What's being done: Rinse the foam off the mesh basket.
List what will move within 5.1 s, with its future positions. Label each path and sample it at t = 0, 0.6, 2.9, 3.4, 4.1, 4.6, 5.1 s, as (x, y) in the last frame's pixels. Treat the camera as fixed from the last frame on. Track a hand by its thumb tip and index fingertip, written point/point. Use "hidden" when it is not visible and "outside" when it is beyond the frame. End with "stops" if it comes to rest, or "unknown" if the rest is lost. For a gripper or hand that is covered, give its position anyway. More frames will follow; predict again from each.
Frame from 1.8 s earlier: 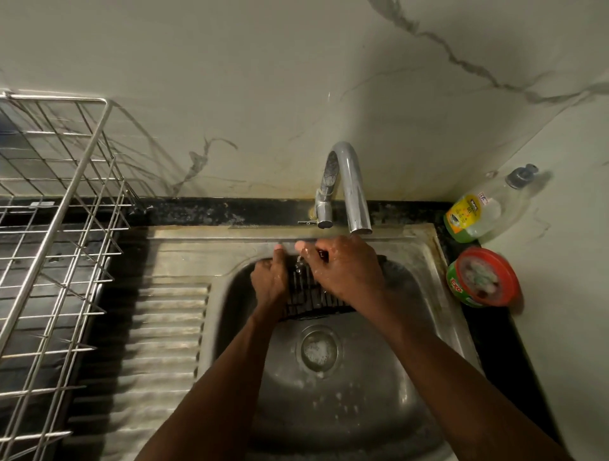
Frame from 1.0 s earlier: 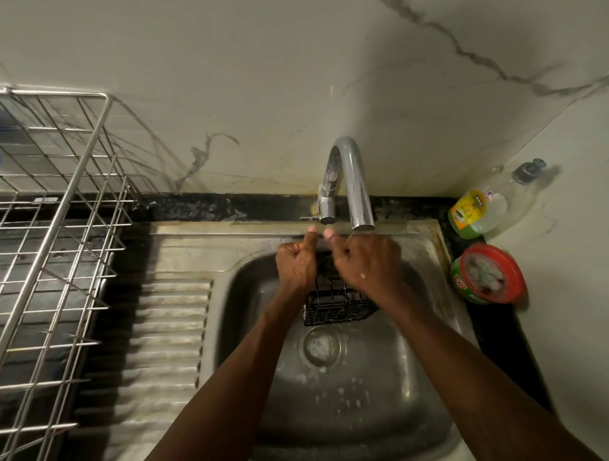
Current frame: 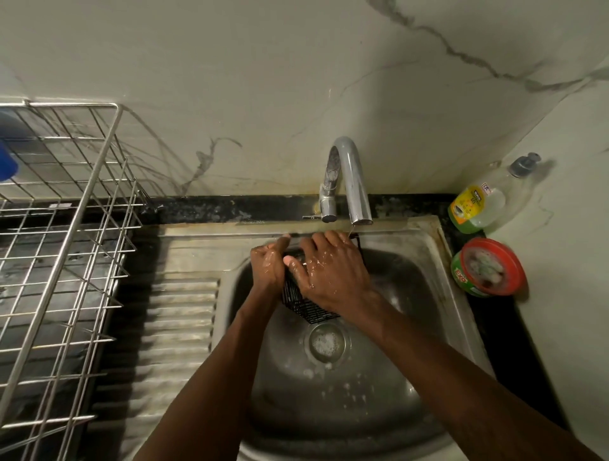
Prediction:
black wire mesh basket: (316, 289) (343, 291) (330, 299) (332, 295) (321, 293) stops
left hand: (288, 237)/(296, 248) (311, 239)/(310, 265) (273, 261)/(274, 260) (272, 254)/(278, 255) (258, 268)/(263, 272) (258, 261)/(256, 257) (268, 261)/(269, 265)
right hand: (292, 252)/(309, 247) (336, 218)/(343, 246) (322, 255)/(337, 254) (287, 246)/(317, 239) (307, 250)/(317, 255) (299, 251)/(309, 256) (315, 247)/(331, 258)

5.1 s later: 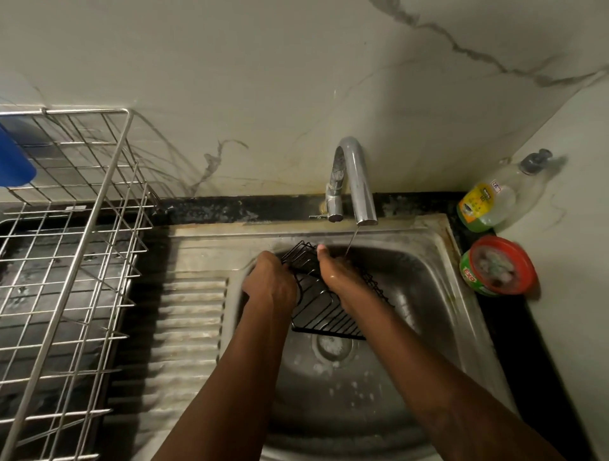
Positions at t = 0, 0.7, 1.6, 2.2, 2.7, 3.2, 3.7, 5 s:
black wire mesh basket: (329, 295) (325, 296) (325, 294) (328, 297) (330, 296) (334, 297) (330, 293) (347, 294)
left hand: (275, 260)/(277, 264) (275, 253)/(274, 260) (280, 254)/(280, 264) (278, 258)/(272, 267) (288, 256)/(282, 263) (276, 260)/(278, 264) (282, 248)/(281, 257) (287, 257)/(288, 257)
right hand: (322, 247)/(338, 257) (321, 244)/(340, 254) (363, 271)/(364, 273) (336, 254)/(344, 260) (326, 235)/(319, 257) (321, 262)/(329, 248) (334, 249)/(346, 252) (315, 244)/(318, 238)

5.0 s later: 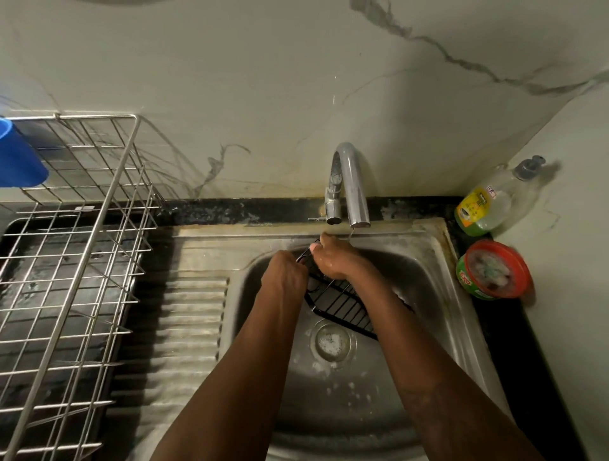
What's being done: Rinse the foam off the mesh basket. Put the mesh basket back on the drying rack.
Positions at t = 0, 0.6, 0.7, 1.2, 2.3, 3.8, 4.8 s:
black wire mesh basket: (344, 295) (343, 295) (344, 296) (345, 306) (337, 299) (327, 297) (333, 301)
left hand: (287, 258)/(288, 258) (291, 253)/(293, 256) (294, 253)/(298, 255) (338, 244)/(348, 254) (293, 251)/(286, 266) (281, 280)/(279, 283) (293, 253)/(305, 259)
right hand: (313, 246)/(317, 240) (308, 247)/(318, 237) (302, 249)/(307, 232) (345, 233)/(339, 247) (321, 252)/(314, 246) (300, 254)/(318, 260) (305, 240)/(306, 216)

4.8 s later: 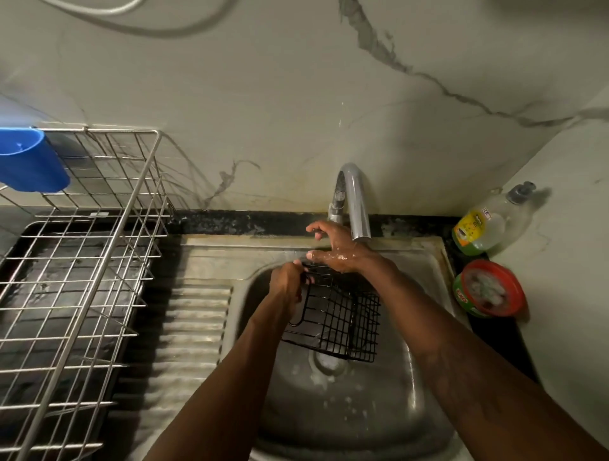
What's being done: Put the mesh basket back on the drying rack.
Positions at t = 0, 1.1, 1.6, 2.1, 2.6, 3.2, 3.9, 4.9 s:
black wire mesh basket: (333, 314) (333, 328) (337, 359) (353, 330) (321, 355) (288, 367) (8, 323) (20, 318)
left hand: (296, 265)/(307, 271) (256, 268)/(285, 301) (296, 304)/(286, 326) (286, 311)/(276, 290) (266, 313)/(259, 328) (207, 389)/(178, 326) outside outside
right hand: (309, 253)/(310, 230) (379, 282)/(386, 294) (382, 320)/(388, 340) (405, 330)/(431, 294) (369, 326)/(377, 333) (373, 323)/(365, 331) (49, 164)/(103, 180) (27, 245)/(48, 237)

